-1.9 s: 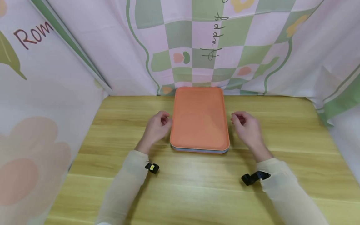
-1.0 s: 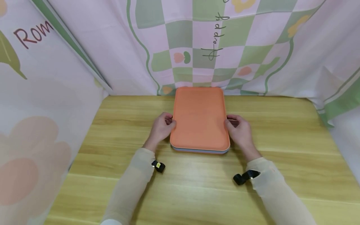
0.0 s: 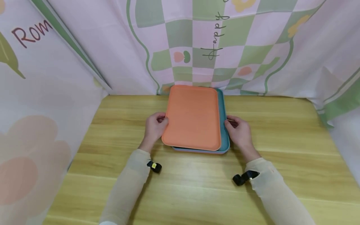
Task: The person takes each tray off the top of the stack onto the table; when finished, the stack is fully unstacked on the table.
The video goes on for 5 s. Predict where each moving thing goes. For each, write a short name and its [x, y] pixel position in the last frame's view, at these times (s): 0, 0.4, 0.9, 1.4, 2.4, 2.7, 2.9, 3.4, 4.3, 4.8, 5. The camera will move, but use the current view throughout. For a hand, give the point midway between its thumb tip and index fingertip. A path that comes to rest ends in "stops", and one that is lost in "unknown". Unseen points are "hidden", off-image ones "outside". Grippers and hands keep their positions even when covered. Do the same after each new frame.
orange tray: [192, 117] [184, 116] [172, 115] [158, 115] [136, 117] [133, 119] [132, 120] stops
left hand: [175, 117] [167, 116] [155, 116] [140, 117] [119, 120] [117, 121] [117, 121] [115, 121] [110, 119] [120, 116] [128, 115]

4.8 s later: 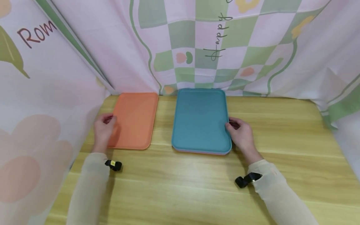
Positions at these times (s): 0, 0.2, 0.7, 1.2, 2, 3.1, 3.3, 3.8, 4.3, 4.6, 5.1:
teal tray: [201, 119] [201, 119] [201, 119] [201, 119] [201, 120] [188, 119] [185, 119] [178, 119] stops
left hand: [122, 116] [130, 115] [149, 114] [169, 116] [183, 119] [170, 120] [167, 120] [161, 120] stops
right hand: [235, 120] [236, 120] [235, 121] [235, 120] [235, 121] [221, 121] [218, 120] [211, 121] stops

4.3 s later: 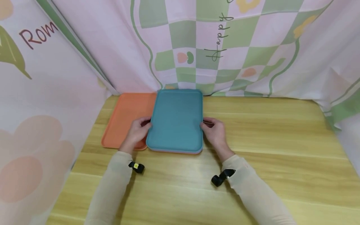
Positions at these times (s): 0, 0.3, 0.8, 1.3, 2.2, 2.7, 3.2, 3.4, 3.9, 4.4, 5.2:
teal tray: [177, 119] [177, 120] [178, 119] [186, 119] [199, 119] [212, 119] [226, 119] [230, 120] [235, 123] [232, 123] [230, 124]
right hand: [209, 121] [209, 122] [211, 121] [219, 119] [233, 118] [248, 117] [263, 117] [266, 118] [270, 120] [266, 121] [265, 123]

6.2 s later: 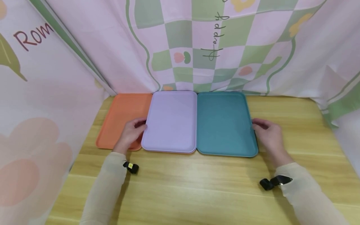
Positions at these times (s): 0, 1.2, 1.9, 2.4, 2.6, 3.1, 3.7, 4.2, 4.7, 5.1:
lavender tray: [172, 121] [172, 121] [172, 121] [172, 121] [172, 121] [171, 121] [175, 120] [180, 119] [187, 119] [198, 119]
right hand: [259, 122] [227, 119] [210, 120] [204, 121] [203, 121] [203, 122] [207, 120] [212, 118] [220, 118] [233, 117]

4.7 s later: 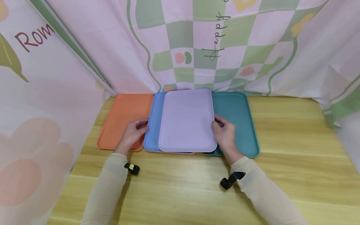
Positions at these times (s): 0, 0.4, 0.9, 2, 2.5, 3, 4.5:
lavender tray: [188, 119] [199, 119] [219, 119] [256, 123] [270, 123] [283, 123] [284, 128]
right hand: [221, 119] [234, 118] [255, 117] [293, 122] [310, 122] [325, 123] [324, 128]

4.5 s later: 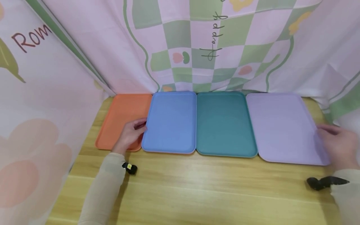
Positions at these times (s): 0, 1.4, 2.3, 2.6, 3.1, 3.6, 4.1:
right hand: [323, 127] [302, 122] [270, 119] [260, 118] [241, 118] [226, 119] [212, 120]

